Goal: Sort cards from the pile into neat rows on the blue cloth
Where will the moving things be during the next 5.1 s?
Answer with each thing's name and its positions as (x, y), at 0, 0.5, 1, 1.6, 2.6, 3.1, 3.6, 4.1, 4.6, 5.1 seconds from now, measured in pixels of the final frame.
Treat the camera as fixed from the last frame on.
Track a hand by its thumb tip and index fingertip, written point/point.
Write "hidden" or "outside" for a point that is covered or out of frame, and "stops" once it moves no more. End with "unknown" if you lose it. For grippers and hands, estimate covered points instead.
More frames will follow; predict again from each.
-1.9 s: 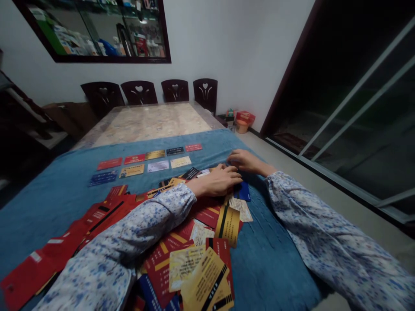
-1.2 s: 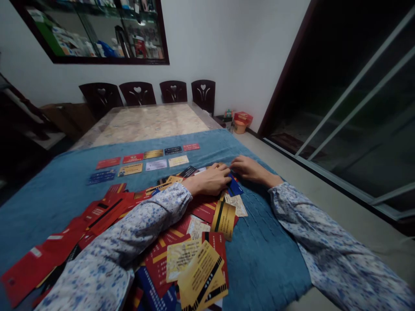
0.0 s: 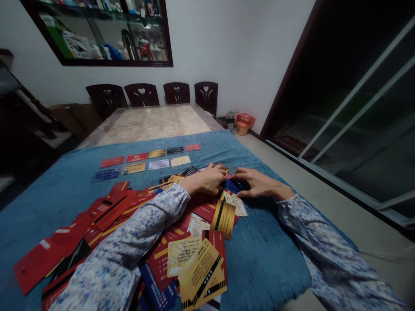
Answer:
blue card with white text: (233, 185) (234, 186) (235, 177) (234, 177) (234, 179) (232, 176) (225, 169) (205, 164) (163, 168) (129, 172)
left hand: (221, 189)/(223, 187) (223, 188)/(221, 191) (222, 177)/(224, 182) (220, 177)/(232, 173) (220, 183)/(229, 172) (221, 182)/(227, 171) (216, 178)/(220, 166) (197, 172)/(199, 161) (155, 178)/(162, 167) (120, 180)/(130, 168)
right hand: (234, 196)/(229, 183) (242, 190)/(235, 188) (245, 178)/(237, 181) (244, 180)/(235, 174) (240, 186)/(230, 172) (239, 182)/(229, 168) (232, 177)/(222, 163) (211, 172)/(203, 159) (175, 176)/(169, 166) (141, 176)/(138, 168)

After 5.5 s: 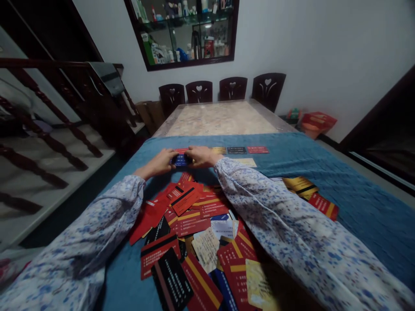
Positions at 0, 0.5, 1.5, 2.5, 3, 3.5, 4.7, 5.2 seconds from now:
left hand: (172, 166)/(180, 158) (169, 168)/(176, 159) (167, 168)/(173, 166) (166, 171)/(171, 167) (170, 180)/(174, 175) (186, 203)/(182, 200) (172, 200)/(183, 200) (172, 199)/(181, 199)
right hand: (190, 166)/(187, 159) (185, 166)/(183, 162) (185, 167)/(182, 164) (188, 170)/(184, 168) (188, 185)/(187, 184) (193, 199)/(186, 193) (195, 193)/(193, 194) (197, 193)/(193, 192)

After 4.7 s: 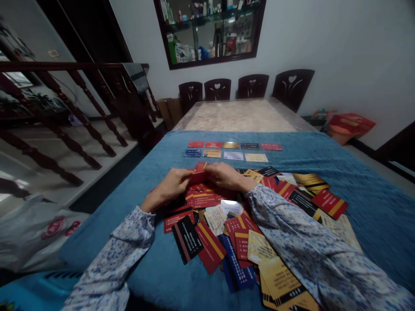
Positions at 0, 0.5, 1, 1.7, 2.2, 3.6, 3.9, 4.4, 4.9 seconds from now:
bright red card with black stripe: (198, 178) (199, 176) (198, 173) (196, 170) (196, 169) (204, 168) (198, 158) (191, 144) (192, 141)
left hand: (189, 179)/(198, 181) (189, 179)/(196, 181) (189, 178)/(198, 177) (194, 177)/(198, 175) (189, 175)/(193, 160) (192, 174)/(199, 159) (188, 164)/(197, 152) (186, 149)/(192, 141) (186, 147)/(190, 144)
right hand: (208, 177)/(206, 178) (210, 178)/(206, 176) (206, 171)/(202, 173) (204, 173)/(202, 175) (208, 172)/(201, 169) (207, 166)/(199, 164) (204, 162)/(197, 155) (199, 146)/(198, 142) (198, 145)/(198, 143)

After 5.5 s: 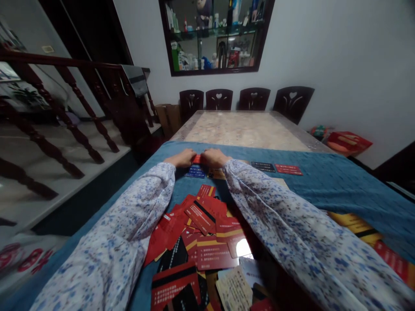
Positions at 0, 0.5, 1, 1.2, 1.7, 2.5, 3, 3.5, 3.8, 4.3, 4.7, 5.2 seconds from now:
red card with black stripe: (203, 215) (203, 215) (203, 215) (203, 215) (203, 215) (203, 215) (197, 216) (196, 219) (196, 220) (197, 219) (196, 208) (198, 202)
left hand: (189, 163)/(194, 161) (189, 164)/(194, 162) (190, 165)/(194, 164) (191, 164)/(196, 163) (189, 162)/(194, 161) (182, 190)/(191, 182) (194, 219)/(206, 209) (192, 225)/(202, 215) (192, 227)/(199, 219) (191, 222)/(200, 228) (187, 215)/(199, 213) (185, 211)/(200, 202)
right hand: (204, 162)/(203, 160) (205, 164)/(202, 161) (205, 164)/(203, 162) (205, 164)/(203, 162) (207, 162)/(205, 160) (213, 184)/(211, 182) (201, 223)/(204, 209) (200, 234)/(203, 216) (201, 231)/(203, 219) (200, 224)/(202, 223) (204, 214)/(201, 216) (211, 213)/(199, 200)

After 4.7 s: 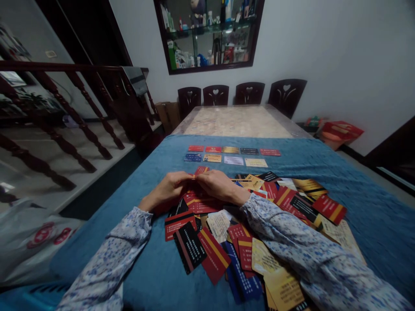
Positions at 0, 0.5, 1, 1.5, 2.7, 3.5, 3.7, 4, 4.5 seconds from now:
red card with black stripe: (193, 180) (195, 177) (195, 180) (198, 174) (192, 179) (194, 173) (195, 171) (198, 170) (222, 163)
left hand: (187, 184)/(196, 182) (186, 182)/(196, 176) (184, 183)/(193, 179) (188, 181)/(195, 178) (184, 181)/(189, 177) (187, 178)/(192, 169) (189, 179)/(196, 165) (192, 177)/(198, 165) (215, 170)/(220, 163)
right hand: (199, 184)/(198, 186) (205, 184)/(196, 176) (208, 181)/(206, 181) (203, 174)/(201, 174) (203, 179)/(197, 176) (203, 179)/(195, 171) (204, 175)/(197, 167) (207, 174)/(202, 167) (234, 171)/(229, 164)

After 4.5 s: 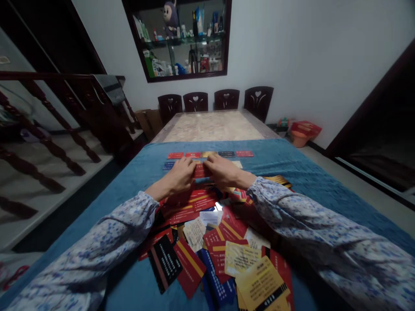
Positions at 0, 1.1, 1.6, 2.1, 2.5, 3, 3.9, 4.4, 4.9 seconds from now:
red card with black stripe: (199, 170) (245, 152) stops
left hand: (193, 178)/(197, 170) (237, 157)/(238, 154) (238, 154)/(241, 152) (238, 155)/(241, 154) (238, 155)/(241, 155) (237, 156)/(240, 158) (243, 171)/(237, 173) (245, 178)/(240, 178) (242, 176)/(242, 177)
right hand: (211, 176)/(205, 170) (254, 156)/(249, 155) (254, 154)/(248, 152) (254, 155)/(247, 153) (252, 154)/(246, 154) (252, 154)/(246, 153) (250, 170)/(244, 169) (250, 176)/(247, 175) (249, 176)/(246, 173)

